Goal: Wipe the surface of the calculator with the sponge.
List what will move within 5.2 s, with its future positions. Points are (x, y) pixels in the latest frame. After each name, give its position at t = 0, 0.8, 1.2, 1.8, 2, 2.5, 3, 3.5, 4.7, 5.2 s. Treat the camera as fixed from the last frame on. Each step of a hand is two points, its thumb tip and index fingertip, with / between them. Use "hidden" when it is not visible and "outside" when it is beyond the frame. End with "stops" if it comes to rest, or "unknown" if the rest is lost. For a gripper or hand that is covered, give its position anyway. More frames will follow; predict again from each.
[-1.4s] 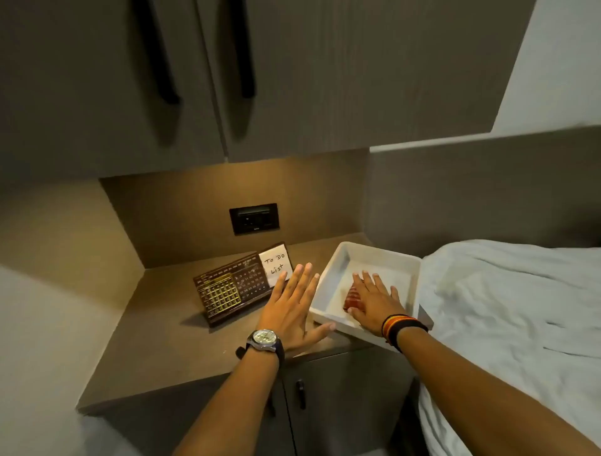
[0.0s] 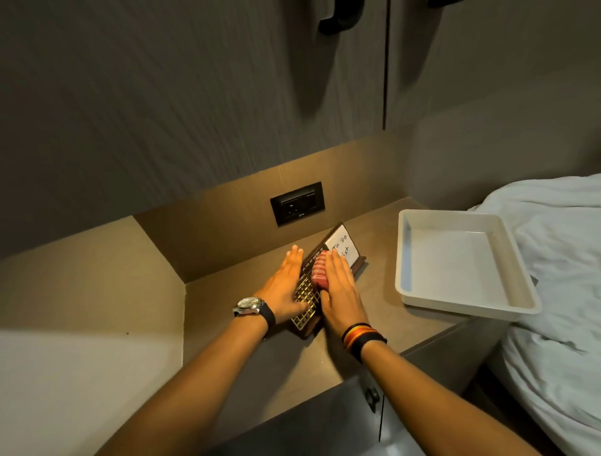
red striped sponge: (321, 270) (326, 267) (327, 263) (328, 272) (332, 269) (330, 275) (334, 279) (338, 274) (337, 298) (337, 290)
brown calculator with gold keys and to-do note: (321, 280) (331, 280) stops
left hand: (311, 305)/(300, 246) (332, 309)/(311, 239) (334, 307)/(311, 240) (336, 306)/(311, 239) (337, 308)/(312, 240) stops
right hand: (327, 289)/(330, 250) (336, 284)/(335, 246) (338, 282)/(335, 244) (333, 295)/(333, 253) (330, 289)/(339, 249) (320, 307)/(336, 258) (330, 303)/(340, 261) (332, 294)/(341, 256) (334, 322)/(341, 278) (334, 313)/(343, 271)

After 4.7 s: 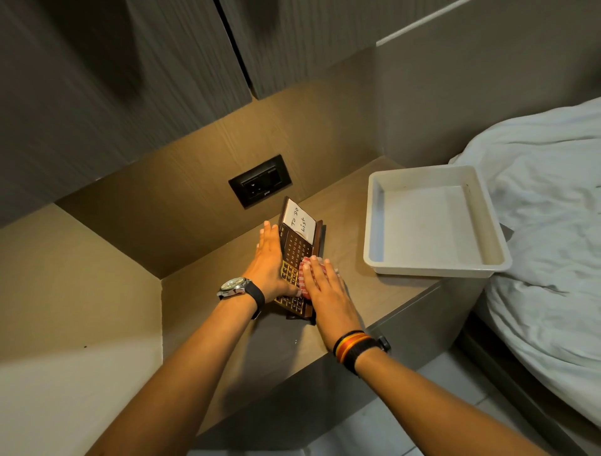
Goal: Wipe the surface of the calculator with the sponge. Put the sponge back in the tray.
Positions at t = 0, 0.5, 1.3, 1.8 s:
red striped sponge: (307, 277) (306, 269) (311, 259) (405, 215)
left hand: (303, 293)/(273, 222) (302, 292)/(273, 223) (304, 293)/(272, 218) (394, 274)/(354, 199)
right hand: (307, 301)/(308, 257) (306, 293)/(310, 249) (320, 272)/(312, 238) (424, 220)/(409, 194)

